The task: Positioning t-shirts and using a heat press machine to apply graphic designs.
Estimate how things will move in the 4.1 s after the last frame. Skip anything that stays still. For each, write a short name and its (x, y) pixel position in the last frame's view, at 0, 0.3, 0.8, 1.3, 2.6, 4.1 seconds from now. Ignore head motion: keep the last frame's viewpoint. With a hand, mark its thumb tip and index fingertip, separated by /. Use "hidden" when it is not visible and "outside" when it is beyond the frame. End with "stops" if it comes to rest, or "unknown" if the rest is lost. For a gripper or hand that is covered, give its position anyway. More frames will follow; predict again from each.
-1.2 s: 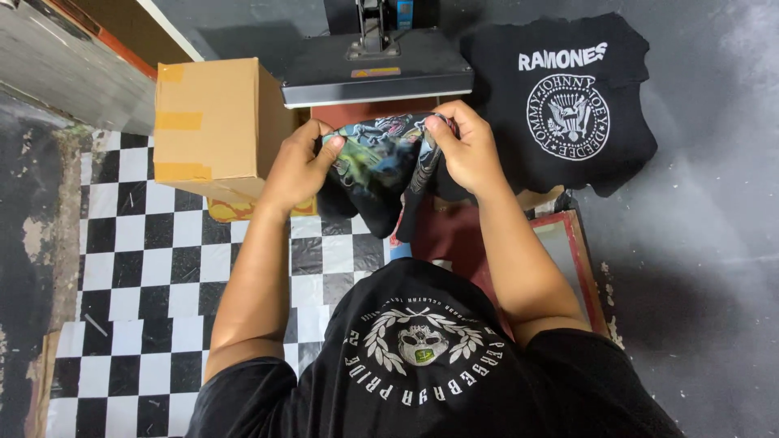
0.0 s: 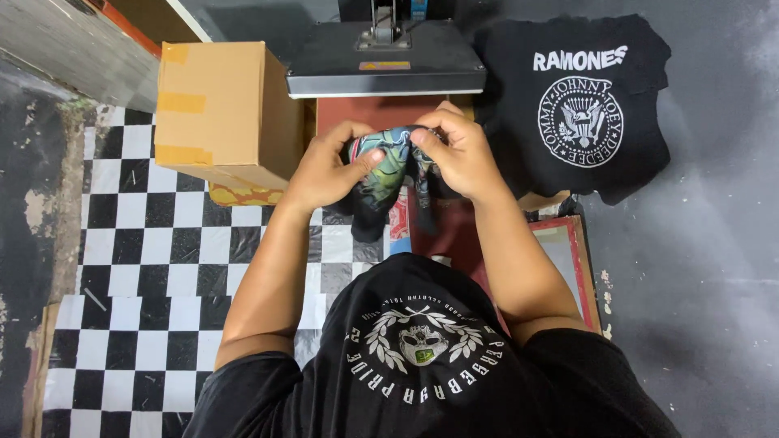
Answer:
black t-shirt with colorful graphic: (387, 170) (383, 172) (383, 169) (374, 162) (395, 177) (401, 204)
left hand: (379, 152)/(370, 134) (372, 145)/(360, 144) (372, 153)/(367, 140) (349, 128)/(349, 126) (363, 129)/(370, 139) (376, 187)/(371, 166)
right hand: (411, 139)/(414, 137) (408, 150)/(413, 139) (407, 159)/(407, 143) (393, 157)/(397, 145) (418, 166)/(419, 159) (435, 185)/(437, 175)

